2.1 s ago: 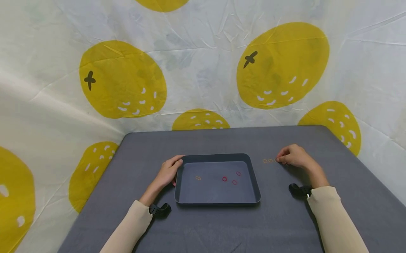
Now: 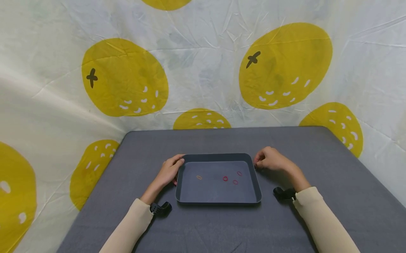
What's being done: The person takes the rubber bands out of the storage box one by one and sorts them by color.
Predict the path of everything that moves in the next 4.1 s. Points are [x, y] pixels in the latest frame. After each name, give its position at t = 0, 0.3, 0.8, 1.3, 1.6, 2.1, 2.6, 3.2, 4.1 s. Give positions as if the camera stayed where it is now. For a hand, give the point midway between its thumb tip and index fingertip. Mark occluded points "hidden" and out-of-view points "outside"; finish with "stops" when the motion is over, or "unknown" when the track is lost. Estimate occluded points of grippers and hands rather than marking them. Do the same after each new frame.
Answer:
yellow rubber band: [256, 165] [260, 165] [277, 157] [285, 160] stops
right hand: [261, 166] [266, 163] [283, 157] [290, 161] [290, 162] [290, 159] [279, 152] [242, 155] [202, 178]

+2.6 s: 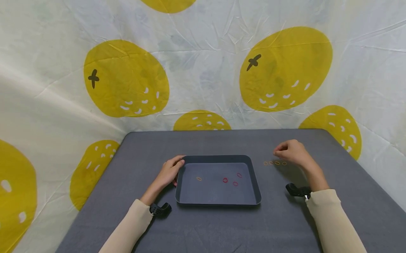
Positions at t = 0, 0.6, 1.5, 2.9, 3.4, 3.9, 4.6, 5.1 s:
yellow rubber band: [199, 179] [199, 179] [199, 179] [200, 179] [200, 178] [213, 167] [281, 158] [290, 163]
right hand: [279, 154] [242, 156] [202, 179] [203, 180] [204, 180] [221, 168] [287, 161] [298, 166]

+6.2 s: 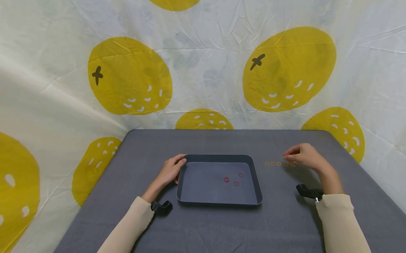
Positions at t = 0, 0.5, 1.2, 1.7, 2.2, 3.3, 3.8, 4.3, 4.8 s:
red rubber band: [226, 180] [226, 180] [226, 180] [226, 178] [227, 177] [244, 162] [265, 165] [271, 170] [271, 172]
right hand: [289, 158] [259, 158] [231, 176] [231, 179] [233, 176] [248, 162] [270, 165] [276, 170] [277, 173]

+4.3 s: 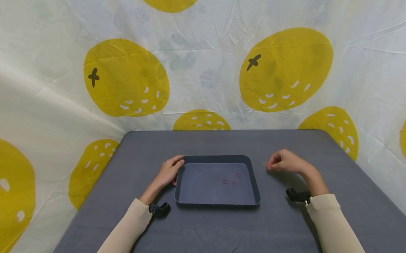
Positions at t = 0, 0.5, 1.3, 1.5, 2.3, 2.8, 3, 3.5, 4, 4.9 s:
right hand: [274, 170] [274, 173] [273, 170] [273, 168] [256, 163] [236, 163] [230, 166] [230, 178] [231, 180] [232, 177]

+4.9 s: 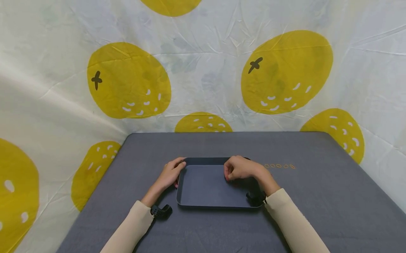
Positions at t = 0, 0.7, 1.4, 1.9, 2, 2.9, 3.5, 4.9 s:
red rubber band: [226, 179] [230, 174] [243, 166] [253, 164] [255, 164] [262, 166] [275, 168] [277, 174]
right hand: [233, 180] [237, 174] [250, 168] [259, 165] [261, 164] [268, 168] [283, 169] [260, 163]

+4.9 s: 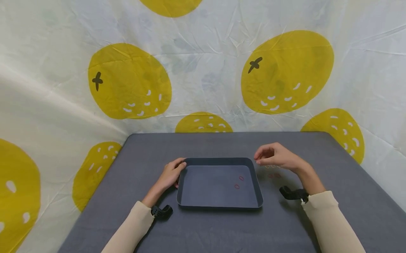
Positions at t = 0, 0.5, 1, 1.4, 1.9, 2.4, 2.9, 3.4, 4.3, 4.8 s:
red rubber band: [237, 187] [237, 187] [237, 187] [236, 186] [236, 184] [248, 174] [278, 164] [284, 172] [284, 176] [284, 175]
right hand: [260, 163] [240, 178] [240, 186] [242, 187] [243, 187] [254, 174] [283, 164] [291, 172] stops

